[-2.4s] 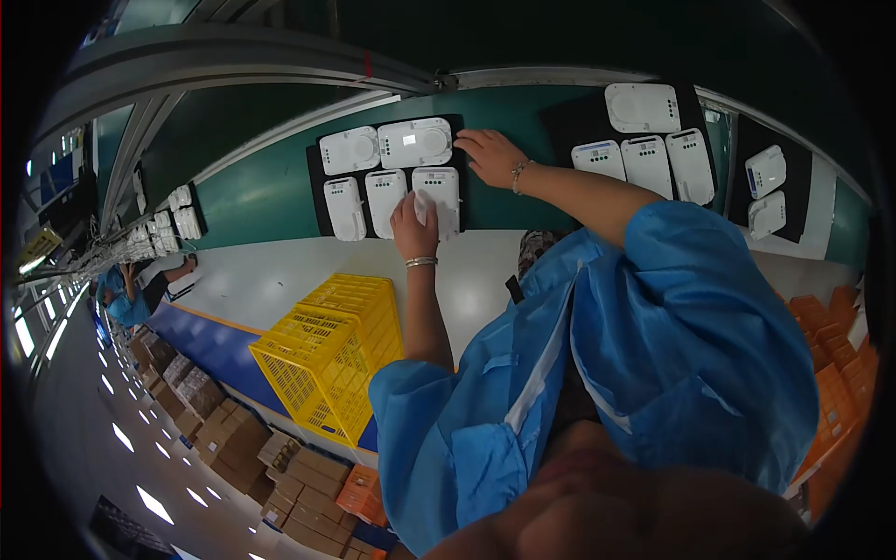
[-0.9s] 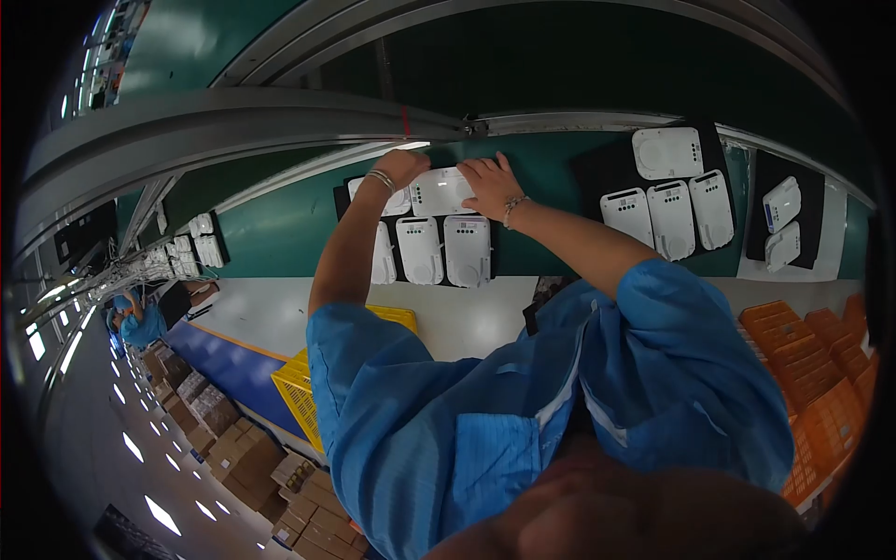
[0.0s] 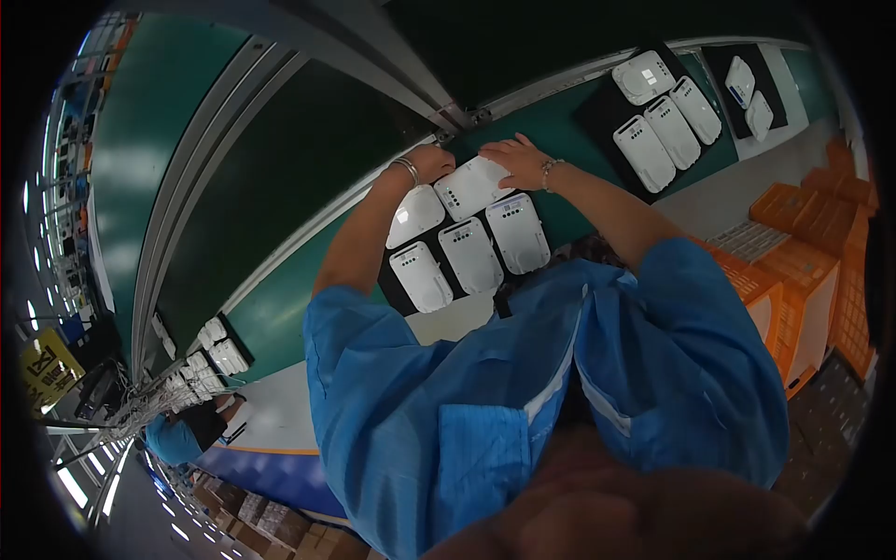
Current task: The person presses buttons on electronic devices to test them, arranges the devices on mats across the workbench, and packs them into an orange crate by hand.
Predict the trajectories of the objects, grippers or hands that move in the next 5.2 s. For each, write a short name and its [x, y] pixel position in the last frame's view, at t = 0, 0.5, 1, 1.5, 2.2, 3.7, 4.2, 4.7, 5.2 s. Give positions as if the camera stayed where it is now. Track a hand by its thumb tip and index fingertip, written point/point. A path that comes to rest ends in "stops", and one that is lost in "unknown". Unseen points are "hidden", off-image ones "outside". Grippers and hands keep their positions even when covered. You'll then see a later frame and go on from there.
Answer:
white electronic device with dark screen: [414, 216] [414, 216] [399, 220] [396, 217] [392, 226] stops
left hand: [450, 170]/[446, 171] [405, 172]/[407, 165] [371, 235]/[367, 227] [362, 239]/[357, 230] [370, 216]/[369, 212] [378, 207]/[378, 206] stops
right hand: [505, 187]/[482, 155] [496, 192]/[477, 157] [434, 233]/[393, 200] [431, 230]/[396, 191] [421, 215]/[388, 208] [429, 224]/[392, 203] stops

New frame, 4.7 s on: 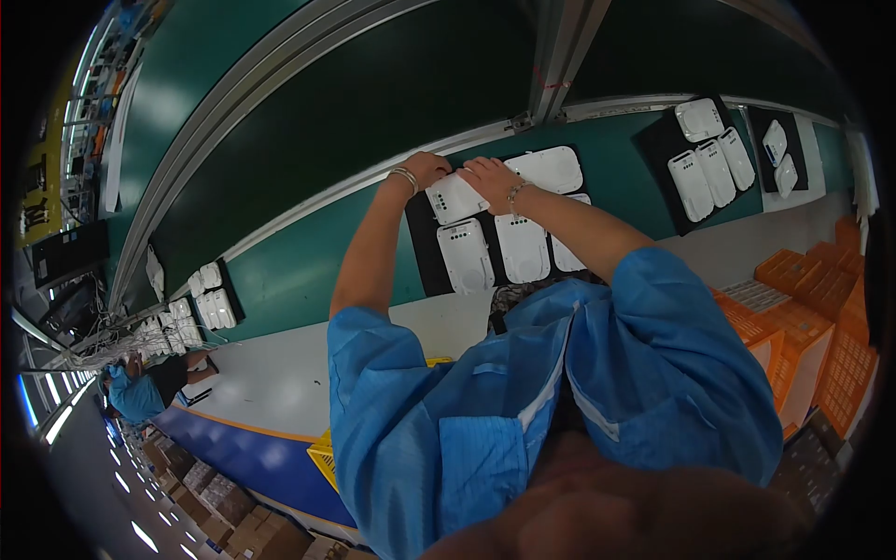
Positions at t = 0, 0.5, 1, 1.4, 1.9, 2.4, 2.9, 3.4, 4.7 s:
white electronic device with dark screen: [458, 195] [458, 197] [459, 196] [458, 191] [456, 149] [457, 192] [457, 194] [465, 194] [465, 194]
left hand: [445, 172]/[448, 172] [443, 178]/[446, 176] [448, 175]/[447, 175] [426, 149]/[427, 134] [386, 214]/[385, 205] [405, 237]/[401, 229] [413, 227]/[410, 218] [451, 199]/[448, 189] [688, 166]/[682, 157]
right hand: [494, 205]/[461, 171] [491, 203]/[459, 172] [494, 203]/[460, 174] [490, 204]/[458, 167] [487, 145]/[456, 155] [485, 212]/[454, 171] [488, 216]/[462, 173] [584, 233]/[578, 212] [756, 184]/[757, 164]

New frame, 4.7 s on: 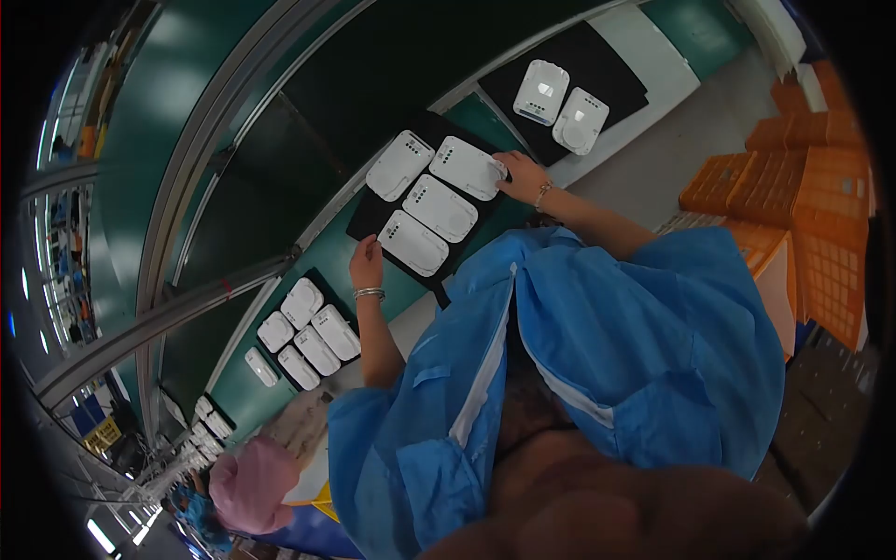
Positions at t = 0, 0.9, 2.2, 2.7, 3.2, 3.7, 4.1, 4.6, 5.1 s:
left hand: [377, 243]/[373, 236] [414, 178]/[399, 131] [406, 183]/[381, 142] [381, 171]/[369, 159] [455, 164]/[450, 154] [480, 180]/[468, 165] [499, 165]/[464, 151] stops
right hand: [498, 184]/[494, 157] [471, 194]/[456, 145] [473, 183]/[457, 138] [474, 139]/[471, 136] [464, 135]/[460, 134] [482, 132]/[471, 134] [486, 134]/[471, 141] stops

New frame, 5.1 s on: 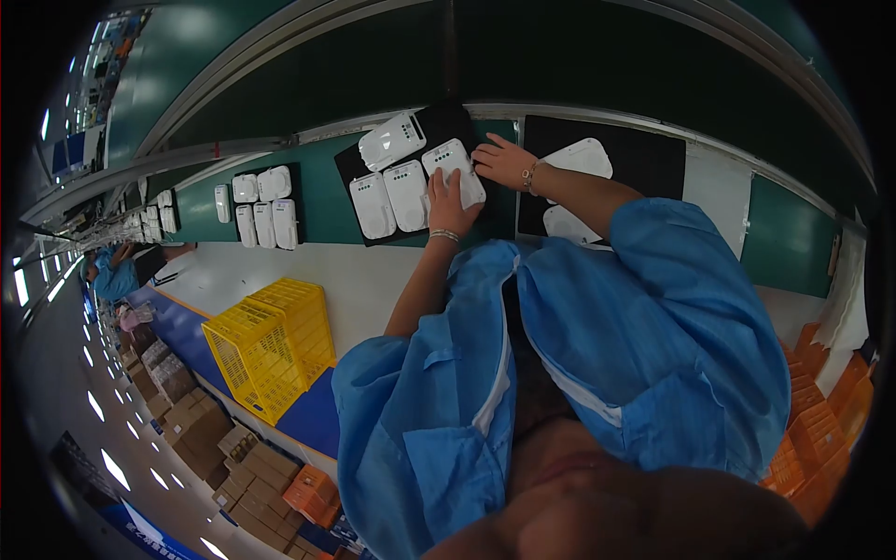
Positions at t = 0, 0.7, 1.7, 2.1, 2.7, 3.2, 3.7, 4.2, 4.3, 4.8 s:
left hand: [479, 200]/[457, 166] [371, 142]/[369, 134] [406, 171]/[400, 153] [406, 170]/[399, 153] [385, 191]/[380, 181] [395, 225]/[394, 218] [393, 228]/[394, 220] [431, 227]/[395, 196] [432, 229]/[397, 197] [421, 230]/[392, 196]
right hand: [490, 172]/[480, 168] [455, 161]/[446, 142] [421, 144]/[388, 124] [421, 147]/[388, 122] [423, 145]/[389, 127] [417, 211]/[389, 174] [398, 228]/[381, 187] [434, 198]/[434, 181] [432, 200]/[430, 183] [418, 197]/[405, 194]

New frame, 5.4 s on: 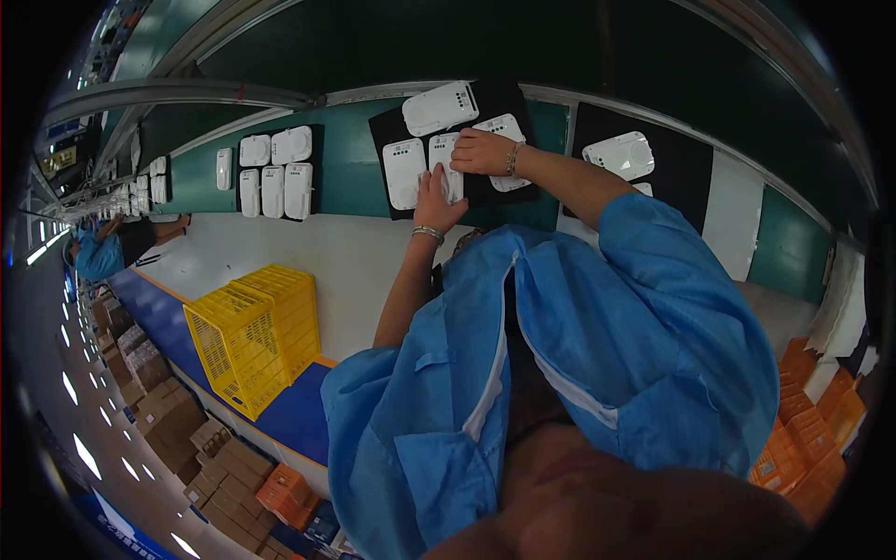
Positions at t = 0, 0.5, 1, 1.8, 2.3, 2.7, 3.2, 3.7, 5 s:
left hand: [464, 201]/[436, 163] [462, 202]/[434, 164] [466, 204]/[439, 164] [476, 203]/[445, 168] [473, 201]/[441, 167] [475, 200]/[443, 167] [474, 200]/[445, 166] [459, 194]/[435, 172] [419, 186]/[382, 161]
right hand: [466, 165]/[458, 165] [462, 158]/[441, 161] [467, 159]/[450, 163] [485, 157]/[465, 154] [489, 166]/[467, 163] [496, 170]/[471, 164] [491, 175]/[468, 164] [492, 168]/[476, 155] [438, 165]/[412, 163]

